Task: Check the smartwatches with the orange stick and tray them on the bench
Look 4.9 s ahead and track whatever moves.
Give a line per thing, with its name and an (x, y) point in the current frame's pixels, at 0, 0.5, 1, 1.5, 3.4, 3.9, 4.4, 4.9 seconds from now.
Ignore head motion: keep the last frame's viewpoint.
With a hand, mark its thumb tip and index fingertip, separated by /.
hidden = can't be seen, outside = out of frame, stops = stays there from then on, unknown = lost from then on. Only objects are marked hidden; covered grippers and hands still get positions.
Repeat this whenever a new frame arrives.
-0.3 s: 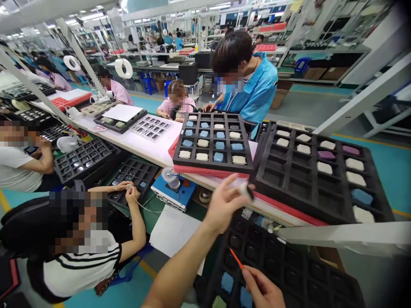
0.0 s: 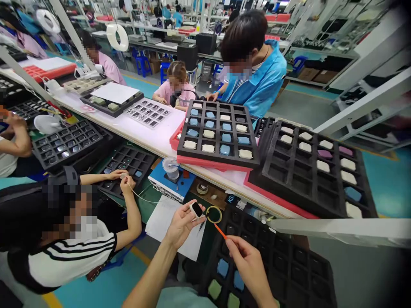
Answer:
orange stick: (222, 233) (212, 225) (216, 227) (218, 225) hidden hidden (257, 240) (254, 234)
white smartwatch: (286, 139) (286, 139) (286, 139) (286, 139) hidden hidden (218, 188) (212, 197)
left hand: (195, 212)/(195, 201) (187, 207)/(199, 206) (190, 207)/(202, 206) (192, 205)/(204, 205) unknown
right hand: (227, 240)/(222, 241) (212, 227)/(209, 228) (215, 226)/(211, 228) (218, 224)/(213, 226) unknown

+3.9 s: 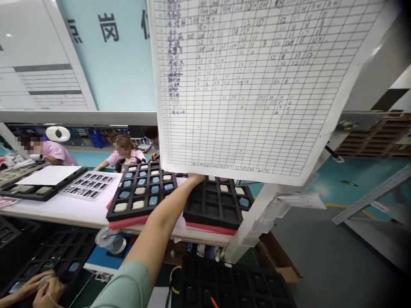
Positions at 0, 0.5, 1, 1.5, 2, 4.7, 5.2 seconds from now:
orange stick: hidden (194, 302) (177, 293) (168, 292) (163, 303) hidden hidden
white smartwatch: hidden (160, 249) (145, 267) (149, 271) (148, 271) hidden hidden
blue smartwatch: (244, 202) (244, 202) (244, 202) (244, 202) (244, 202) (244, 202) (216, 217)

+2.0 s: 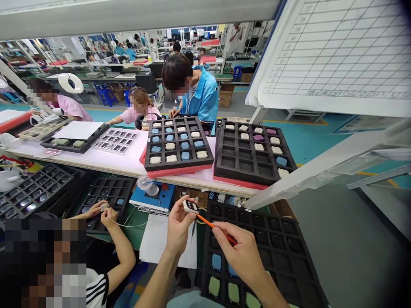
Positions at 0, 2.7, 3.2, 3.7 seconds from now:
orange stick: (214, 227) hidden hidden (235, 233)
blue smartwatch: (281, 161) (281, 161) (252, 171) (212, 185)
left hand: (195, 212)/(188, 197) (276, 143)/(271, 142) (295, 148)/(291, 150) (218, 181)/(221, 175)

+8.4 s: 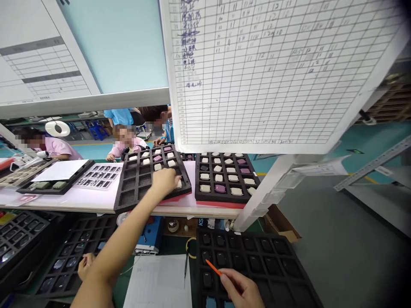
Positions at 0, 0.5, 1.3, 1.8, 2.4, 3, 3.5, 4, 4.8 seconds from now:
orange stick: (215, 269) (220, 267) (226, 250) (214, 243) (215, 242) (218, 239) (230, 242) (230, 242) (210, 248)
white smartwatch: (178, 182) (180, 182) (179, 197) (185, 228) (188, 229) (187, 211) (178, 183) stops
white smartwatch: (171, 163) (171, 163) (171, 163) (171, 163) (171, 163) (171, 163) (171, 163) (173, 162) (181, 232)
left hand: (176, 176)/(170, 176) (180, 183)/(176, 180) (179, 199)/(180, 189) (182, 225)/(193, 219) (185, 224)/(196, 219) (183, 205)/(189, 197) (174, 172)/(175, 167) (182, 153)/(177, 155) (176, 229)/(188, 225)
right hand: (221, 274)/(214, 275) (226, 272)/(218, 272) (232, 257)/(225, 255) (217, 246)/(210, 243) (217, 244)/(209, 240) (222, 240)/(214, 237) (235, 248)/(228, 244) (236, 247)/(228, 244) (211, 250)/(205, 248)

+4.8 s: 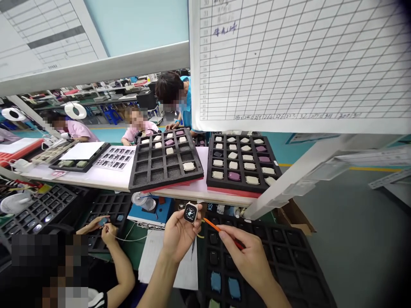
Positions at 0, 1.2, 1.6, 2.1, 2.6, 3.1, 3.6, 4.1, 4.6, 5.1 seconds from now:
orange stick: (220, 230) (219, 239) (218, 241) (220, 242) (222, 239) (229, 239) (224, 238) (219, 236) (213, 235) (216, 238)
white smartwatch: (191, 212) (193, 217) (192, 220) (194, 220) (196, 219) (174, 172) stops
white smartwatch: (170, 151) (170, 151) (170, 151) (170, 151) (170, 151) (170, 151) (168, 152) (172, 176) (187, 221) (189, 223)
left hand: (187, 210)/(199, 207) (201, 225)/(190, 210) (200, 228)/(188, 214) (202, 229)/(189, 214) (204, 229)/(190, 215) (171, 174)/(175, 161) (173, 151)/(171, 148) (171, 176)/(172, 166) (182, 216)/(195, 213) (184, 219)/(197, 215)
right hand: (221, 232)/(215, 229) (220, 240)/(213, 236) (219, 243)/(212, 239) (221, 243)/(212, 239) (224, 241)/(216, 237) (233, 242)/(225, 238) unknown

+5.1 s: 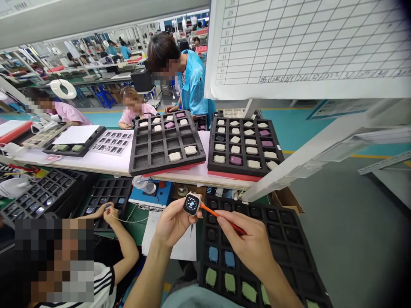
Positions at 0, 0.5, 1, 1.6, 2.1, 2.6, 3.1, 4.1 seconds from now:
orange stick: (218, 216) (209, 216) (216, 210) (201, 217) (210, 211) (203, 208) (190, 225) (190, 229)
white smartwatch: (191, 204) (180, 209) (160, 205) (159, 159) stops
purple smartwatch: (170, 125) (170, 125) (170, 125) (170, 125) (169, 127) (161, 179) (161, 216) (159, 221)
left hand: (186, 200)/(199, 196) (179, 206)/(191, 203) (151, 206)/(160, 201) (156, 164)/(160, 153) (173, 126)/(170, 122) (162, 180)/(165, 173) (162, 208)/(172, 207) (160, 210)/(171, 211)
right hand: (221, 219)/(213, 215) (211, 220)/(206, 216) (213, 218)/(212, 216) (203, 220)/(201, 221) (213, 214)/(211, 216) (205, 211)/(203, 213) (193, 226)/(188, 228) (192, 230)/(187, 230)

